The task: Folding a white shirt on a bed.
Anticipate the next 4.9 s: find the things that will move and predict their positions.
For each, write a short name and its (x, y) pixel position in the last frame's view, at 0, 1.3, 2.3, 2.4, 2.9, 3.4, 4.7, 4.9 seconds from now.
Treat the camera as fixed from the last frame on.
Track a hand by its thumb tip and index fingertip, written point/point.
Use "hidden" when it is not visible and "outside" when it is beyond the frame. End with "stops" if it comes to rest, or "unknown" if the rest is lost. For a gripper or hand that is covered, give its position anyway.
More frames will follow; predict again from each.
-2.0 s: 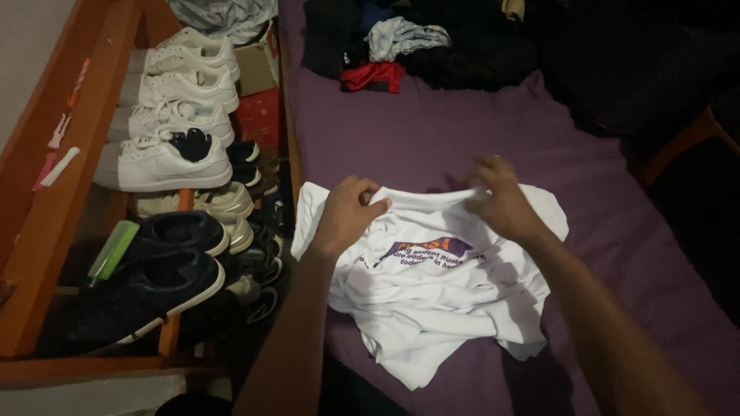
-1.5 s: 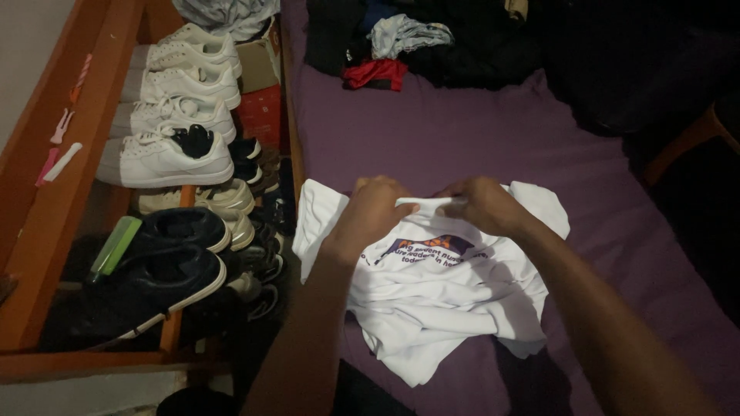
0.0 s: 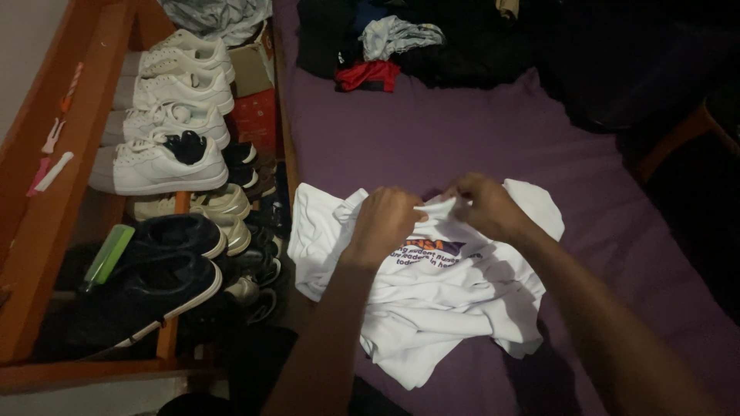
white printed polo shirt: (430, 277) (432, 280) (423, 280) (423, 274) (428, 270) (421, 269) (443, 270) (446, 241)
left hand: (424, 215)/(422, 214) (393, 219)/(393, 212) (420, 231)/(413, 209) (411, 219)/(407, 205) (414, 216)/(418, 219) (390, 216)/(397, 221) (361, 262)/(368, 263) (352, 196)/(358, 179)
right hand: (455, 214)/(449, 204) (440, 220)/(441, 211) (413, 186)/(405, 187) (425, 180)/(414, 185) (462, 203)/(455, 200) (463, 210)/(456, 210) (490, 233)/(497, 225) (528, 170)/(524, 159)

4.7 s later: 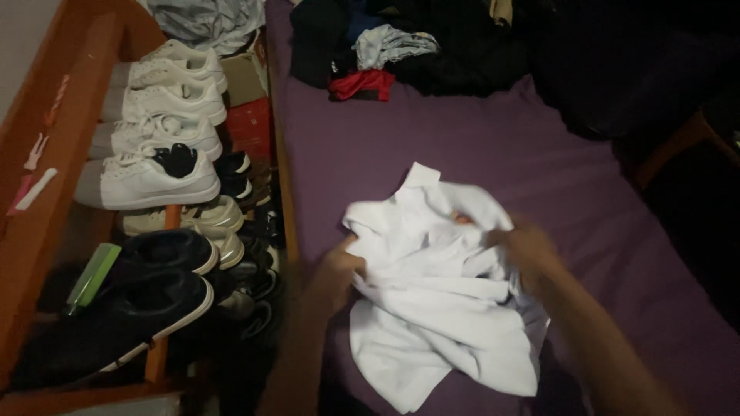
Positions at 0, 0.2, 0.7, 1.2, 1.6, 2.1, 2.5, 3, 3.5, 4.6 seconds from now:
white printed polo shirt: (439, 283) (441, 254) (431, 211) (426, 203) (424, 206) (442, 216) (449, 216) (446, 227) stops
left hand: (355, 276)/(363, 277) (345, 208)/(351, 191) (402, 215)/(377, 187) (426, 225)/(389, 217) (430, 238)/(407, 217) (334, 222)/(330, 217) (407, 264)/(418, 240) (407, 283)/(398, 276) (410, 246)/(407, 233) (376, 215)/(377, 226)
right hand: (486, 245)/(494, 236) (523, 181)/(520, 170) (469, 199)/(481, 205) (431, 248)/(417, 226) (439, 228)/(442, 225) (567, 225)/(572, 221) (432, 259)/(439, 220) (451, 287)/(450, 277) (437, 238)/(434, 235) (403, 236)/(403, 226)

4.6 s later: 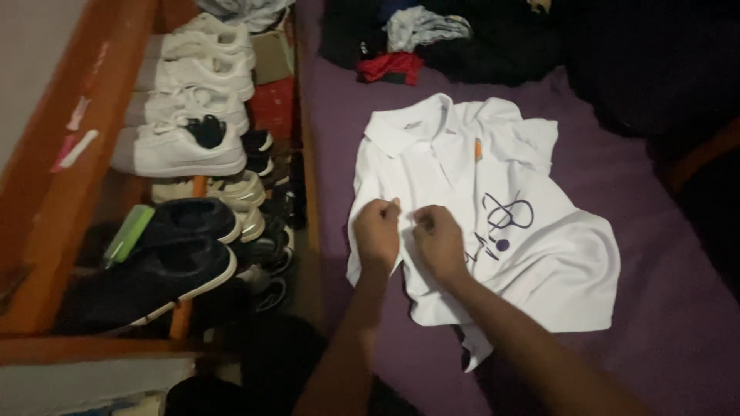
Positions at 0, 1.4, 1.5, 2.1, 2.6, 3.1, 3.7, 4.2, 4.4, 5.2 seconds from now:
left hand: (396, 203)/(396, 215) (414, 225)/(398, 202) (412, 225)/(399, 204) (428, 181)/(431, 180) (445, 177)/(438, 179) (442, 176)/(442, 177) (442, 178)/(440, 177) (442, 179)/(444, 179) (442, 179)/(444, 177) (441, 180)/(434, 175)
right hand: (422, 226)/(421, 216) (450, 202)/(456, 203) (442, 185)/(450, 187) (444, 178)/(447, 175) (451, 181)/(453, 181) (450, 179)/(451, 180) (451, 182)/(449, 182) (454, 183)/(449, 183) (448, 182)/(444, 182) (446, 187)/(445, 184)

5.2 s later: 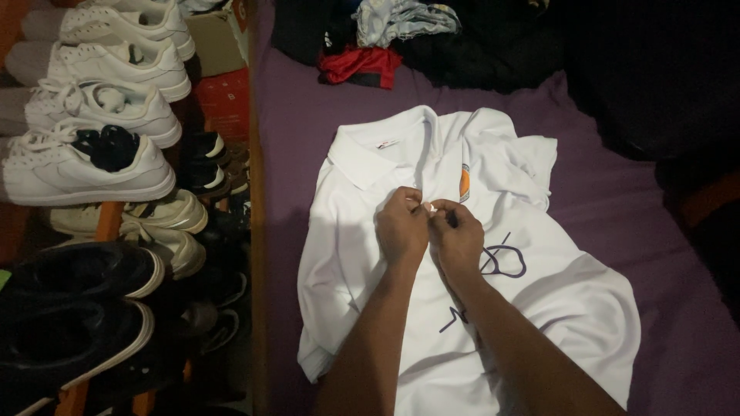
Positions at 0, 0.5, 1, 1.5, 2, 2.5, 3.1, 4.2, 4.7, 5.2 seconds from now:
left hand: (428, 205)/(419, 199) (428, 210)/(418, 200) (429, 207)/(415, 197) (434, 207)/(425, 205) (428, 205)/(420, 200) (424, 191)/(418, 180) (414, 182)/(417, 183) (409, 178)/(411, 176) (413, 176)/(411, 179) (410, 182)/(407, 183)
right hand: (433, 214)/(432, 208) (437, 212)/(437, 208) (436, 209)/(436, 211) (438, 208)/(436, 211) (441, 206)/(436, 210) (440, 206)/(441, 211) (442, 206)/(443, 207) (422, 192)/(416, 182) (431, 197)/(415, 191) (425, 187)/(421, 186)

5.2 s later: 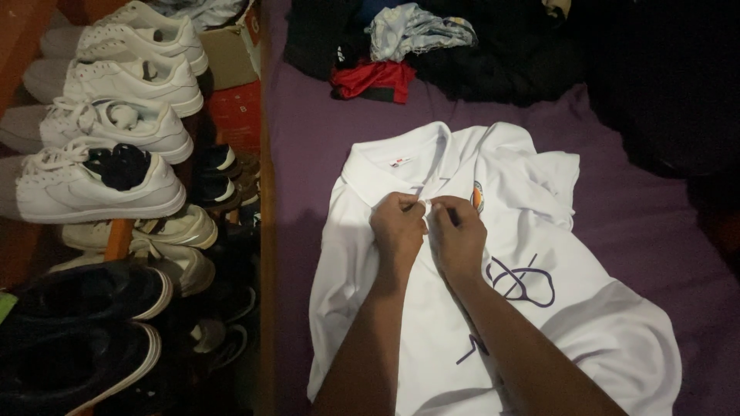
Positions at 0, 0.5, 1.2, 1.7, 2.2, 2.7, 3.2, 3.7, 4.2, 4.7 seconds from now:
white printed polo shirt: (465, 287) (465, 290) (466, 285) (462, 276) (462, 273) (464, 286) (427, 284) (414, 290) (437, 339) (556, 312)
left hand: (423, 202)/(420, 203) (422, 206)/(414, 206) (434, 225)/(429, 214) (405, 242)/(398, 207) (404, 249)/(394, 209) (405, 291)/(390, 247) (439, 325)/(414, 303) (432, 316)/(429, 298) (461, 382)/(422, 302) (512, 351)/(512, 358)
right hand: (438, 208)/(435, 207) (428, 210)/(433, 204) (444, 202)/(441, 204) (450, 202)/(448, 204) (443, 202)/(442, 204) (486, 244)/(492, 224) (452, 346)/(464, 316) (471, 339)/(453, 325) (534, 281)/(498, 257) (557, 205)/(545, 193)

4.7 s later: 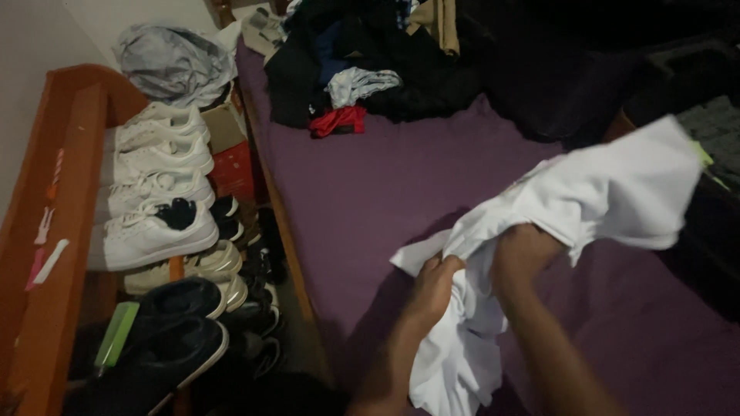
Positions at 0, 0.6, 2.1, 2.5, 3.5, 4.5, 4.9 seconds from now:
white printed polo shirt: (486, 237) (449, 233) (452, 228) (459, 223) (452, 238) (460, 241) (469, 249)
left hand: (459, 261)/(464, 272) (415, 256)/(410, 271) (421, 266)/(427, 259) (399, 270)/(393, 268) (364, 287)/(365, 291) (377, 306)/(372, 283) (378, 290)/(370, 307)
right hand: (471, 171)/(465, 167) (474, 224)/(487, 213) (483, 176)/(498, 164) (473, 244)/(479, 235) (515, 263)/(533, 258) (579, 267)/(567, 262) (545, 295)/(578, 282)

